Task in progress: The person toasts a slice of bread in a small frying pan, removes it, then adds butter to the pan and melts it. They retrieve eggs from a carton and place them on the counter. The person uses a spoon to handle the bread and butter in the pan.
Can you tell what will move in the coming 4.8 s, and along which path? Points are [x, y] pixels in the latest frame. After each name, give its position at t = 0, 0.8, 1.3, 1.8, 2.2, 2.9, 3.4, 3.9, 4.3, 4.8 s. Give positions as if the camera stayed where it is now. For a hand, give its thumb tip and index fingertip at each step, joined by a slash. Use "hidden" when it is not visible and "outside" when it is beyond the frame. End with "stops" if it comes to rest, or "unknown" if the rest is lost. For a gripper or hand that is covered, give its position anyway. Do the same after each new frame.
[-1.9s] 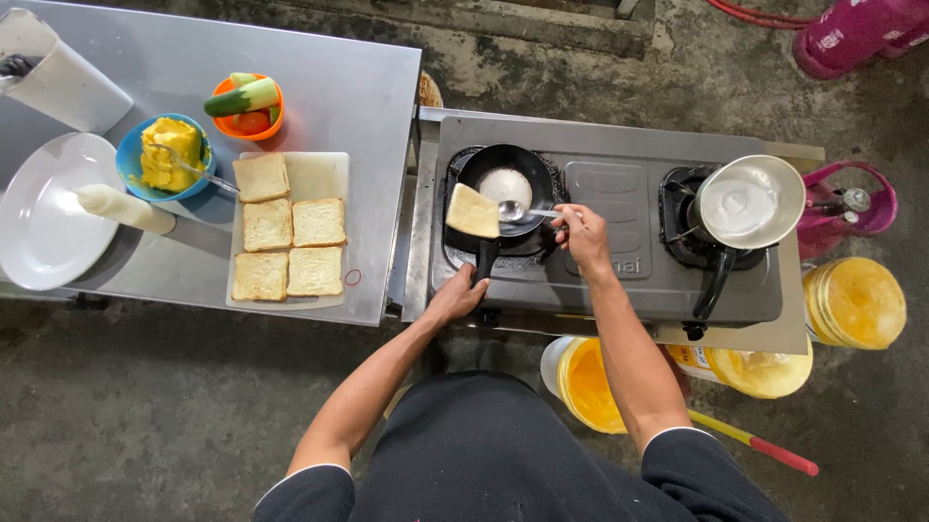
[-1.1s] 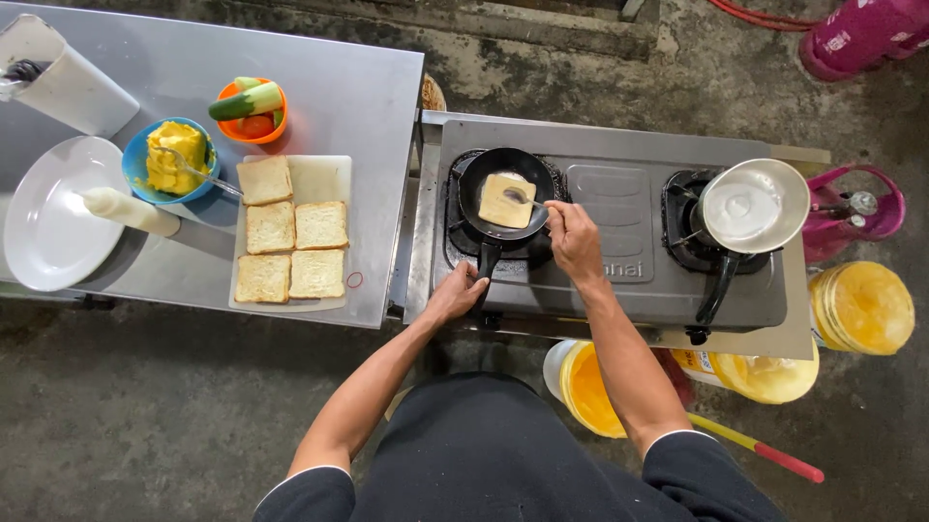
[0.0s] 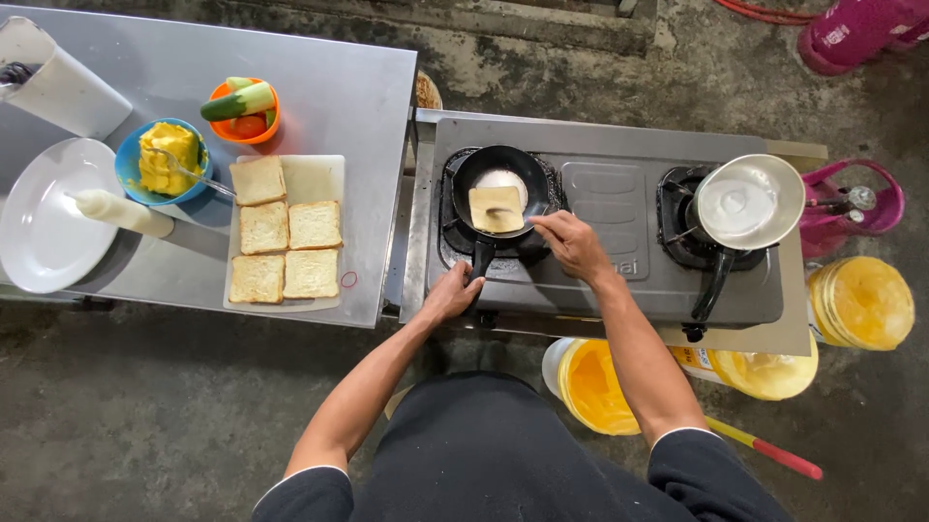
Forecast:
toasted bread slice: [495, 209] [495, 205] [499, 200] [504, 207] [510, 214] [521, 180] [509, 206] [528, 194] [536, 185] [544, 164]
small black frying pan: [499, 191] [501, 189] [507, 178] [508, 181] [516, 192] [515, 197] [512, 198] [519, 192] [523, 185] [516, 184]
metal spoon: [518, 218] [529, 217] [554, 216] [567, 197] [551, 220] [563, 195] [551, 219] [572, 210] [579, 204] [585, 187]
left hand: [484, 281]/[469, 273] [482, 265]/[470, 267] [479, 267]/[466, 264] [477, 268]/[465, 264] [479, 270]/[467, 271] [479, 269]/[467, 270] [480, 268]/[470, 269] [493, 270]/[478, 261] [503, 263]/[489, 254] [498, 273]/[479, 268]
right hand: [539, 229]/[535, 216] [553, 229]/[549, 218] [583, 231]/[577, 222] [593, 208]/[588, 200] [582, 219]/[572, 218] [595, 203]/[585, 199] [574, 220]/[564, 218] [596, 215]/[587, 212] [602, 210]/[593, 207] [605, 194]/[597, 190]

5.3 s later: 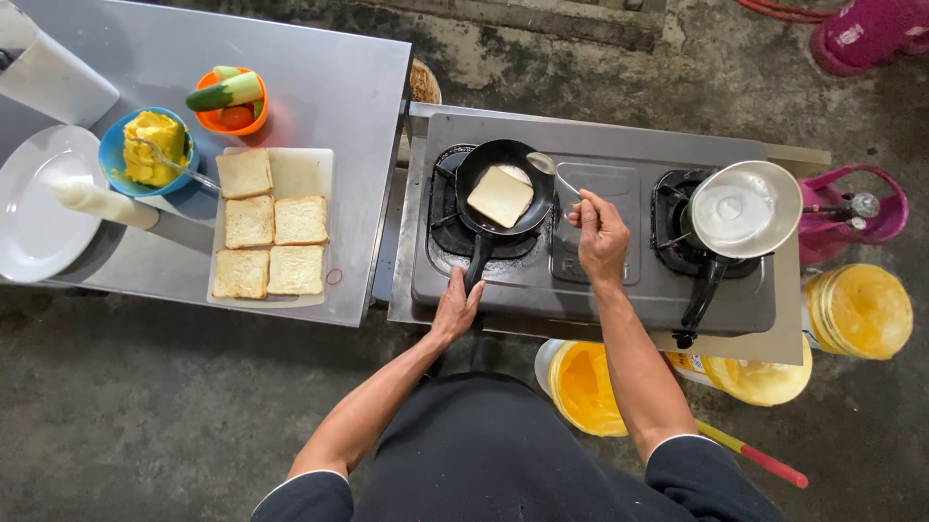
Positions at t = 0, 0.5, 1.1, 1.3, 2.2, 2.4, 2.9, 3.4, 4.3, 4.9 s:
toasted bread slice: [499, 196] [499, 196] [485, 199] [481, 201] [487, 202] [483, 202] [498, 171] [508, 161] [358, 169] [291, 171]
small black frying pan: [504, 187] [496, 186] [493, 190] [490, 191] [493, 190] [495, 191] [496, 195] [490, 188] [482, 186] [482, 186]
metal spoon: [560, 178] [551, 202] [526, 214] [541, 217] [539, 209] [526, 218] [538, 199] [552, 193] [401, 185] [326, 165]
left hand: [483, 281]/[467, 275] [479, 283]/[464, 276] [479, 284]/[468, 281] [478, 285]/[466, 280] [480, 287]/[467, 279] [482, 286]/[469, 278] [485, 283]/[471, 284] [481, 279]/[471, 280] [454, 294]/[438, 262] [290, 224]/[290, 218]
right hand: [584, 204]/[579, 192] [575, 210]/[570, 203] [546, 223]/[539, 216] [559, 214]/[556, 209] [564, 207]/[557, 205] [551, 217]/[542, 216] [572, 208]/[562, 203] [585, 203]/[574, 197] [433, 187]/[423, 184] [349, 157]/[346, 160]

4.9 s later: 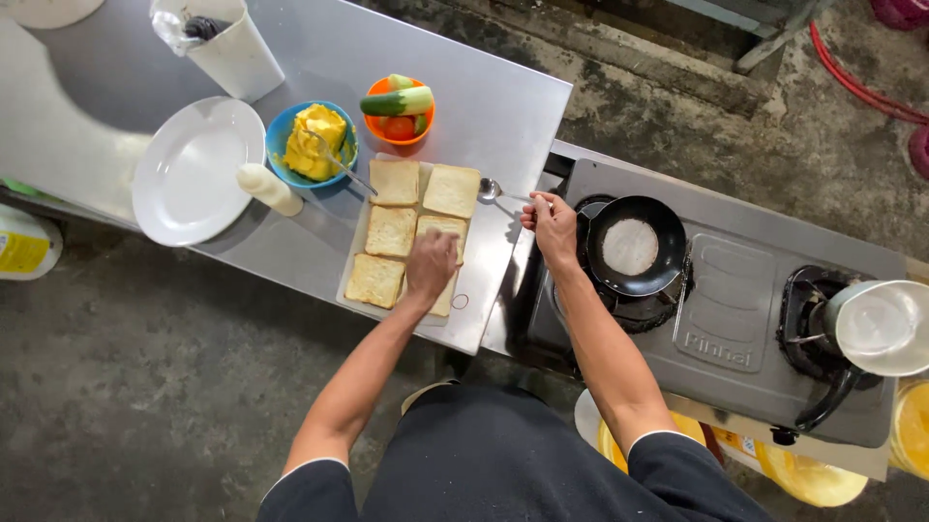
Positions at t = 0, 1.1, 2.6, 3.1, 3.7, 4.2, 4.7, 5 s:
small black frying pan: [636, 245] [638, 248] [856, 476] outside outside outside outside outside
metal spoon: [509, 196] [696, 241] outside outside outside outside outside outside
left hand: [456, 244]/[456, 238] [599, 334]/[580, 325] [764, 470]/[771, 454] outside/[813, 511] outside outside outside outside
right hand: [538, 194]/[528, 195] [703, 292]/[703, 277] outside outside outside outside outside outside

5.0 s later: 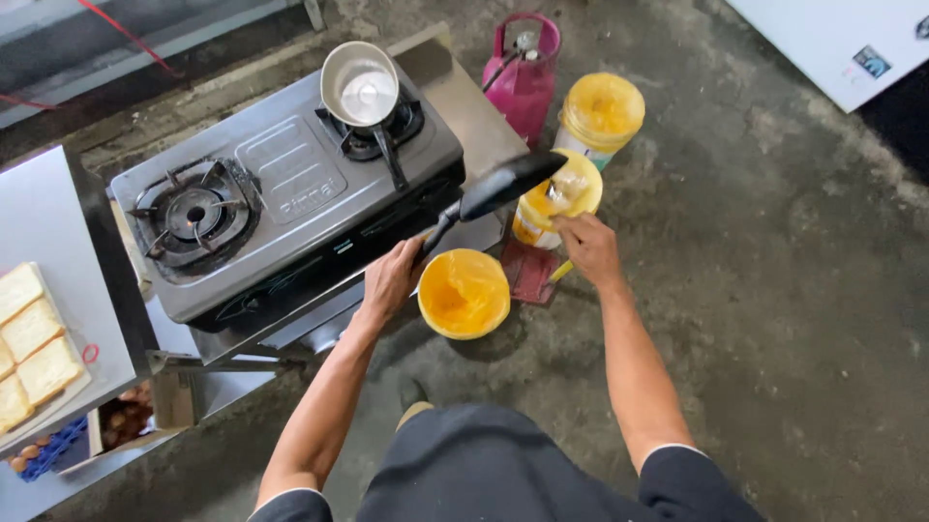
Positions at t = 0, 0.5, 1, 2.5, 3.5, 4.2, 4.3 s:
small black frying pan: [512, 183] [352, 141] [280, 160] [383, 159] [292, 145] [281, 149] [281, 149]
metal spoon: [543, 212] [454, 192] [343, 172] [429, 164] [374, 186] [341, 177] [341, 177]
left hand: [429, 259]/[422, 243] [358, 251]/[345, 249] [313, 244]/[310, 245] [333, 244]/[324, 228] [337, 225]/[324, 228] [331, 247]/[292, 232] [309, 264]/[273, 250]
right hand: [557, 233]/[555, 221] [487, 215]/[481, 217] [369, 193]/[364, 194] [439, 170]/[433, 161] [389, 213]/[390, 194] [323, 231]/[325, 219] [297, 257]/[312, 253]

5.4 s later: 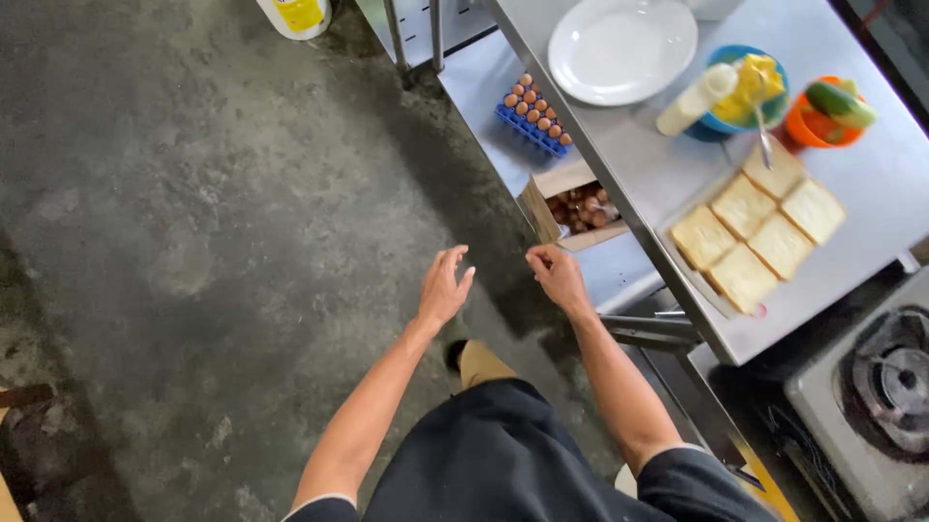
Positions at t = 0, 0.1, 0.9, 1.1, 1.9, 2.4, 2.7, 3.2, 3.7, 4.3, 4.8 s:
brown egg: hidden hidden hidden hidden hidden hidden hidden hidden [494, 132] [482, 82] [611, 130]
brown egg: hidden hidden hidden hidden hidden hidden hidden hidden [487, 145] [472, 102] [589, 134]
left hand: [472, 271]/[464, 247] [466, 245]/[457, 220] [474, 116]/[474, 96] [479, 130]/[475, 115] [488, 138]/[487, 118] [488, 138]/[485, 117] [489, 140]/[487, 119] [487, 134]/[485, 109] [483, 121]/[477, 101] [476, 57]/[490, 65] [573, 139]/[613, 101]
right hand: [527, 259]/[531, 255] [521, 228]/[523, 226] [521, 138]/[525, 143] [527, 142]/[532, 144] [522, 141]/[534, 129] [532, 139]/[538, 132] [524, 137]/[529, 134] [521, 129]/[527, 124] [494, 131]/[495, 135] [496, 77]/[479, 76] [623, 129]/[620, 127]

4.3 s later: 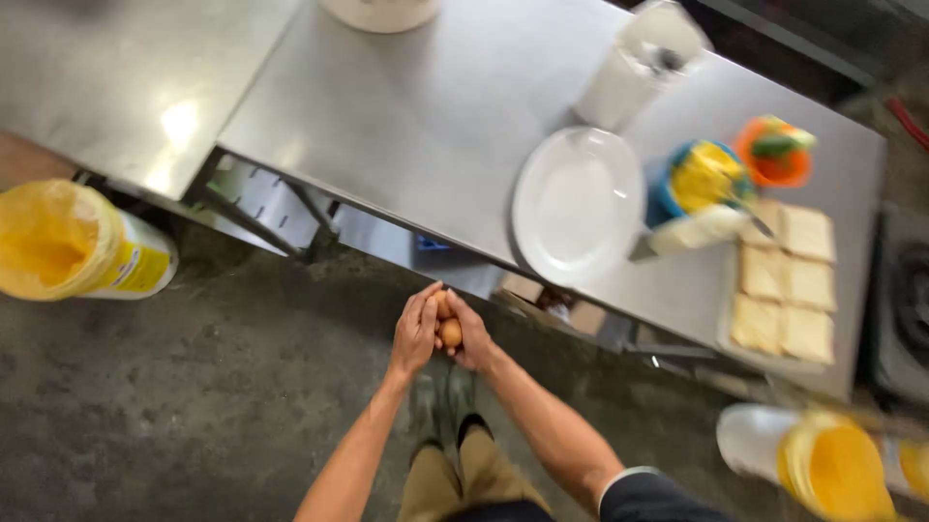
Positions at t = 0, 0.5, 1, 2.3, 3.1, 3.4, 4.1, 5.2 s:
brown egg: [443, 304] [625, 297] [703, 242] [726, 223] stops
brown egg: [451, 332] [615, 324] hidden [707, 249] [709, 256] [708, 258] [703, 260] [703, 239]
left hand: [431, 299]/[438, 285] [615, 348]/[627, 296] [677, 283]/[678, 247] [687, 270]/[697, 234] [689, 273]/[697, 234] [687, 275]/[695, 235] [683, 271]/[690, 237] [682, 260]/[680, 234]
right hand: [454, 293]/[433, 297] [635, 296]/[618, 282] [684, 243]/[697, 234] [711, 260]/[736, 242] [702, 272]/[734, 248] [701, 274]/[736, 248] [696, 280]/[717, 249] [697, 256]/[724, 231]

